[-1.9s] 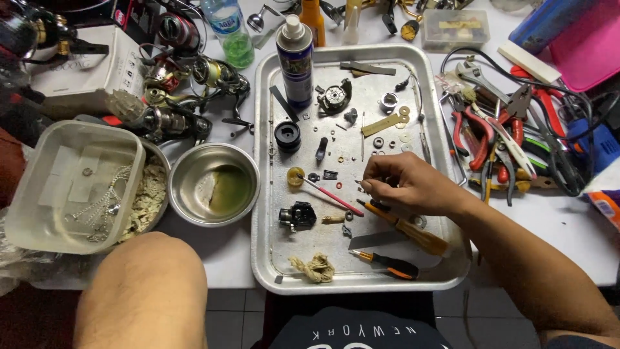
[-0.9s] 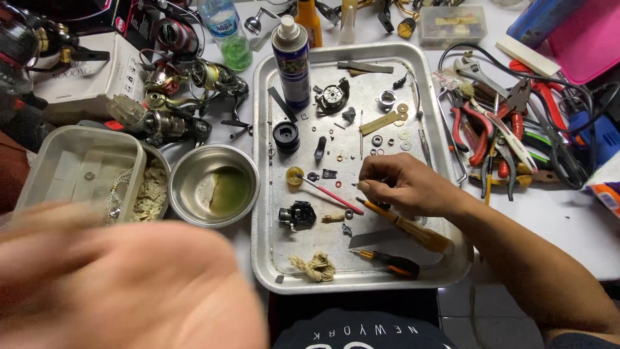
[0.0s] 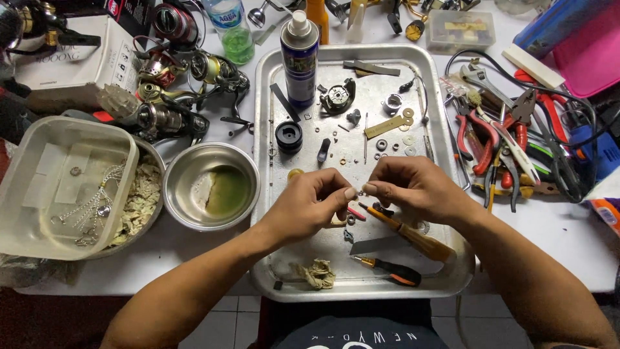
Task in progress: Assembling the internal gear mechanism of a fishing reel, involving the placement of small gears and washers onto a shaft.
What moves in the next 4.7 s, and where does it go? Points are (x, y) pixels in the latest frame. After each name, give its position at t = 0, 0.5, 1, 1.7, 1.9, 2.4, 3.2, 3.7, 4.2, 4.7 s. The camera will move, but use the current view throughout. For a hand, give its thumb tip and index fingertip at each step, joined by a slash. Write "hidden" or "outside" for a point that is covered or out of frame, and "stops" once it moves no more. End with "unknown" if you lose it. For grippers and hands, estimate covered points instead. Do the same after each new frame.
right hand: (368, 187)/(370, 197) (363, 196)/(365, 207) (362, 194)/(367, 206) (360, 190)/(371, 200) (356, 191)/(368, 203) (366, 180)/(374, 198) (362, 189)/(365, 199) (361, 195)/(365, 207) (363, 194)/(365, 205) (363, 195)/(358, 188)

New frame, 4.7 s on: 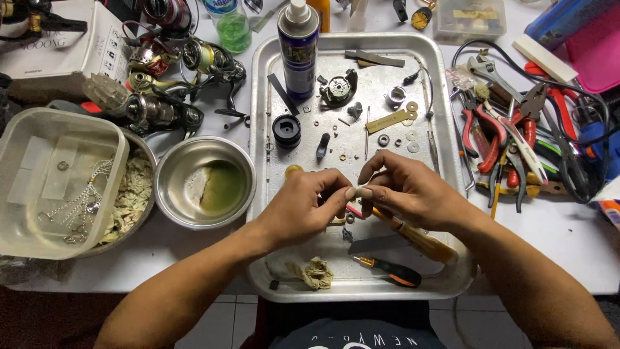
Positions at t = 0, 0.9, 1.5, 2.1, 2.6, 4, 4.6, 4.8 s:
left hand: (354, 189)/(353, 200) (356, 204)/(356, 215) (353, 217)/(354, 220) (352, 216)/(353, 219) (353, 197)/(351, 208) (356, 202)/(354, 215) stops
right hand: (363, 194)/(358, 187) (360, 217)/(369, 218) (359, 218)/(368, 217) (356, 221)/(366, 218) (369, 194)/(373, 200) (354, 217)/(362, 220) stops

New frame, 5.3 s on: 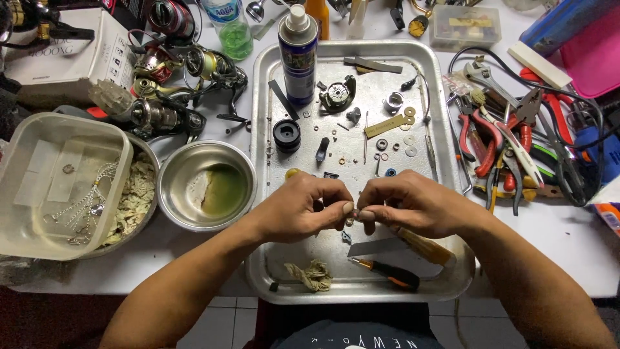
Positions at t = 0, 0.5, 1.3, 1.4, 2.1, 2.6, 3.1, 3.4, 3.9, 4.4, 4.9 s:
small metal reel part: (354, 210) hidden hidden hidden hidden (349, 192) hidden hidden hidden (349, 194) hidden
small dark piece of sandpaper: (356, 214) (358, 201) (359, 180) (356, 180) (351, 194) (353, 184) (353, 191) (355, 194) (355, 197) (358, 191) (353, 185)
left hand: (352, 206)/(349, 219) (352, 197)/(346, 207) (346, 189)/(349, 186) (349, 193)/(354, 185) (351, 205)/(353, 169) (344, 192)/(345, 160) (348, 199)/(350, 166) (350, 203)/(351, 169) (351, 201)/(354, 168) (345, 194)/(343, 161) (347, 197)/(346, 165)
right hand: (363, 214)/(363, 222) (355, 208)/(354, 212) (367, 182)/(359, 181) (367, 183)/(360, 172) (356, 195)/(360, 207) (360, 189)/(362, 204) (358, 194)/(358, 207) (359, 199)/(355, 212) (357, 198)/(359, 214) (361, 192)/(367, 210) (353, 187)/(361, 207)

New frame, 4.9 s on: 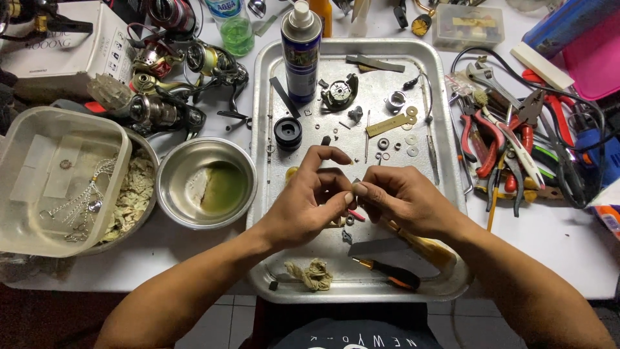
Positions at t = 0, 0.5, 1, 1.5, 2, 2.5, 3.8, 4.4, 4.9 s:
small dark piece of sandpaper: (356, 184) (367, 174) (358, 197) (359, 200) (363, 196) (361, 201) (358, 203) stops
right hand: (356, 186)/(363, 207) (372, 174)/(376, 196) (365, 195)/(367, 208) (367, 198)/(371, 214) (371, 195)/(374, 213) (364, 201)/(368, 217) (361, 201)/(364, 215) (362, 203)/(369, 220) (364, 206)/(370, 223)

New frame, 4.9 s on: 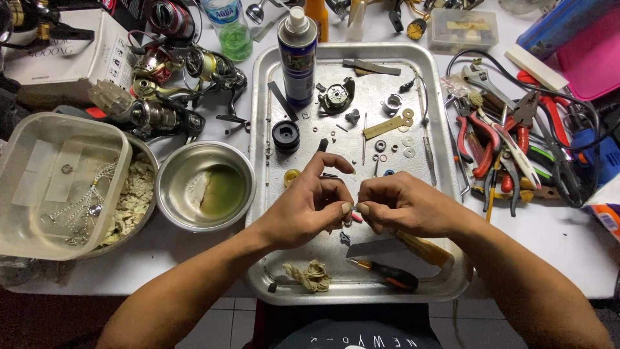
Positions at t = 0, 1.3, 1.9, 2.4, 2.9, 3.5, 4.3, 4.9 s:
small metal reel part: hidden hidden (352, 200) (354, 200) (355, 201) (354, 210) stops
left hand: (348, 207)/(353, 171) (347, 203)/(349, 167) (344, 201)/(346, 166) (356, 215)/(370, 205) (354, 204)/(356, 204) (352, 215)/(357, 217) (346, 221)/(358, 221) (352, 218)/(358, 219)
right hand: (361, 207)/(367, 224) (354, 200)/(359, 217) (364, 196)/(366, 214) (368, 194)/(367, 217) (364, 200)/(365, 218) (361, 205)/(368, 224) (356, 210)/(366, 225) (360, 211)/(370, 230)

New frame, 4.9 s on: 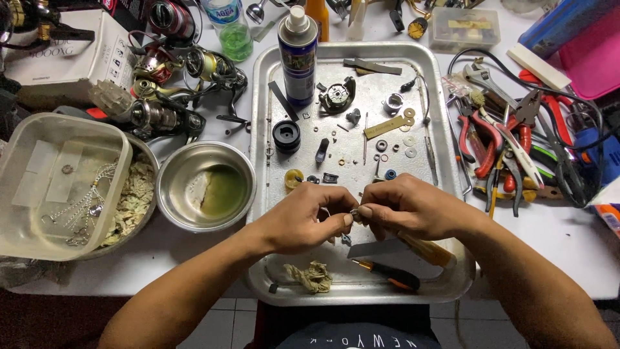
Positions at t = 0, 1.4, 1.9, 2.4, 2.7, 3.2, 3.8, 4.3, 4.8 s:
small metal reel part: (354, 213) (350, 193) (347, 189) (350, 199) hidden hidden hidden (353, 200) hidden
small dark piece of sandpaper: (357, 217) hidden hidden (357, 200) hidden hidden hidden hidden hidden
left hand: (352, 217)/(359, 219) (342, 194)/(350, 200) (344, 193)/(350, 200) (347, 200)/(350, 206) (349, 202)/(352, 210) (358, 212)/(358, 206) (359, 213)/(359, 206) (353, 201)/(354, 196) (352, 203)/(351, 194)

